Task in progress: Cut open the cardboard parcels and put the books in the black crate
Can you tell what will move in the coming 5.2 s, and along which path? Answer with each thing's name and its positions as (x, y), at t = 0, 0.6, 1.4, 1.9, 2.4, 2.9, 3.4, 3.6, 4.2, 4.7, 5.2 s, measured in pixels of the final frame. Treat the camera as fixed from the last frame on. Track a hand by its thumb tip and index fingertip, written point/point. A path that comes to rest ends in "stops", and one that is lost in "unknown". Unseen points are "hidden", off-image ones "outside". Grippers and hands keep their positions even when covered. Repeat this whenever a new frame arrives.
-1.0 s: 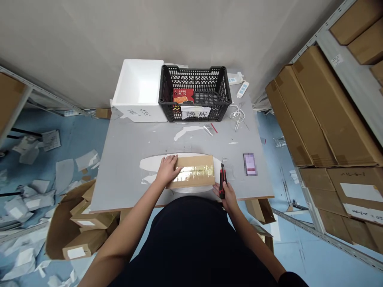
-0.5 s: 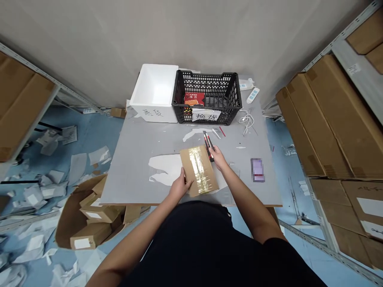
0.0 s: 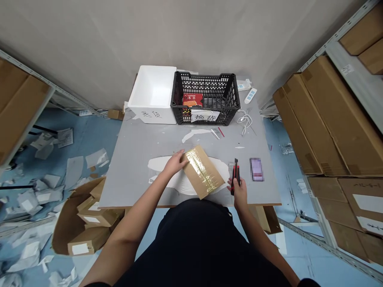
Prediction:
red and black utility knife: (235, 176) (232, 160) (232, 179) (234, 184) (235, 189) (238, 193) (242, 172) (239, 168) (234, 175) stops
left hand: (187, 160)/(185, 150) (188, 183)/(183, 168) (202, 192)/(204, 173) (203, 190)/(204, 172) unknown
right hand: (233, 177)/(232, 177) (230, 163)/(229, 162) (232, 184)/(231, 176) (235, 189)/(232, 179) (236, 194)/(232, 184) (240, 199)/(237, 190) (238, 178)/(240, 173) (237, 173)/(239, 169) (204, 178)/(200, 167) (205, 172)/(199, 164) (201, 175)/(198, 163)

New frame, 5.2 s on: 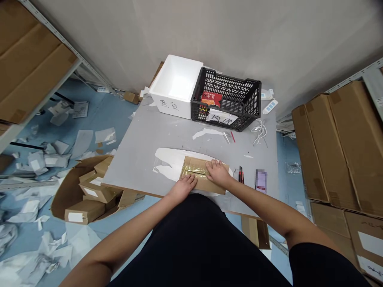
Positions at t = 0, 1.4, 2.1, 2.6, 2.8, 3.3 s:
flat cardboard parcel with shiny tape: (204, 175) (204, 176) (206, 173) (205, 174) (206, 170) (208, 165)
left hand: (191, 186)/(198, 180) (192, 188)/(198, 177) (193, 184)/(196, 181) (193, 198)/(201, 195) (192, 194)/(203, 191) (200, 175)/(204, 171)
right hand: (207, 175)/(206, 163) (210, 171)/(205, 162) (214, 162)/(212, 160) (214, 156)/(213, 153) (214, 151)/(213, 148) (218, 154)/(211, 150)

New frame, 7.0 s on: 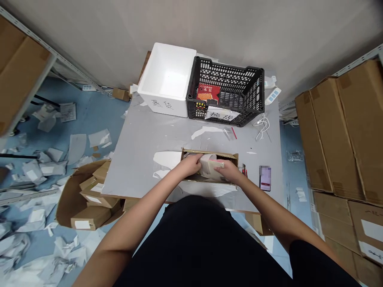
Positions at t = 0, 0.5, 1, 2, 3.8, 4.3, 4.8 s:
book with fruit on the cover: (211, 167) (227, 183) (238, 219) (250, 247) outside (189, 266) (205, 260)
white foam wrapping sheet: (209, 165) (221, 170) (232, 178) (257, 215) (232, 209) (244, 241) (274, 286)
left hand: (199, 164)/(205, 157) (204, 172)/(197, 154) (208, 219)/(208, 188) (240, 223)/(243, 203) (125, 282)/(152, 251) (145, 229)/(159, 234) (179, 214)/(184, 228)
right hand: (214, 168)/(210, 164) (247, 190)/(242, 181) (266, 225)/(254, 202) (287, 266)/(273, 243) (255, 263)/(245, 226) (272, 261)/(265, 249) outside

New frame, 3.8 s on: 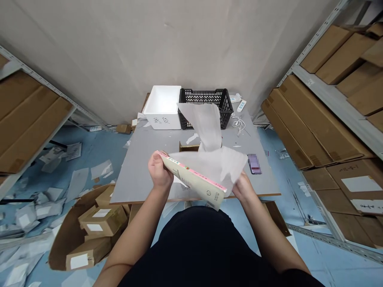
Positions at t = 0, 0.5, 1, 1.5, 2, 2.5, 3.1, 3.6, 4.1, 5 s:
book with fruit on the cover: (193, 180) (188, 182) (195, 184) (207, 191) (210, 163) (209, 159) (204, 167) (203, 160) (206, 165) (190, 154)
white foam wrapping sheet: (211, 147) (239, 200) (283, 247) hidden hidden hidden hidden hidden hidden hidden
left hand: (156, 153)/(166, 161) (161, 150)/(169, 162) (179, 146)/(184, 161) (183, 135)/(198, 150) (197, 157)/(196, 151) (194, 154)/(193, 149) (207, 156)/(208, 154) (189, 151)/(190, 150) unknown
right hand: (228, 167)/(223, 160) (262, 205)/(255, 199) (297, 256)/(293, 250) (222, 178)/(211, 175) (226, 156)/(222, 151) (224, 150)/(218, 149) (207, 152)/(204, 153) (217, 146)/(215, 144) (203, 152)/(200, 153) (196, 159)/(197, 151)

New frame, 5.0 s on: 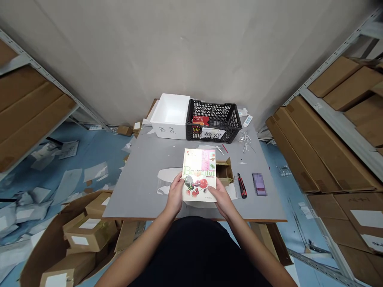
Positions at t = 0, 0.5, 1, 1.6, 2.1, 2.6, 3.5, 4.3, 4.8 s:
flat cardboard parcel with shiny tape: (223, 171) (223, 171) (223, 171) (223, 171) (209, 151) (213, 162) (207, 204) outside outside
book with fruit on the cover: (199, 175) (208, 161) (207, 117) (200, 123) stops
left hand: (186, 178)/(186, 170) (194, 162)/(194, 157) (185, 145)/(184, 145) (179, 164)/(176, 165) (189, 172)/(186, 166) (186, 170)/(188, 166) (177, 192)/(179, 183) (258, 246)/(258, 233) (307, 281)/(308, 268)
right hand: (209, 185)/(209, 174) (217, 164)/(215, 158) (213, 118)/(213, 114) (208, 118)/(208, 115) (231, 160)/(234, 155) (230, 173)/(227, 168) (235, 212)/(235, 202) outside unknown

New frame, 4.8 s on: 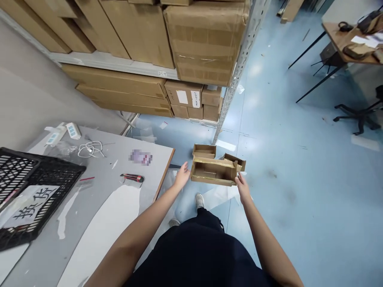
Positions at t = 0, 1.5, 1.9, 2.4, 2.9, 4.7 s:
flat cardboard parcel with shiny tape: (214, 171) (144, 244) hidden hidden hidden hidden
left hand: (189, 171)/(187, 162) outside outside outside outside outside

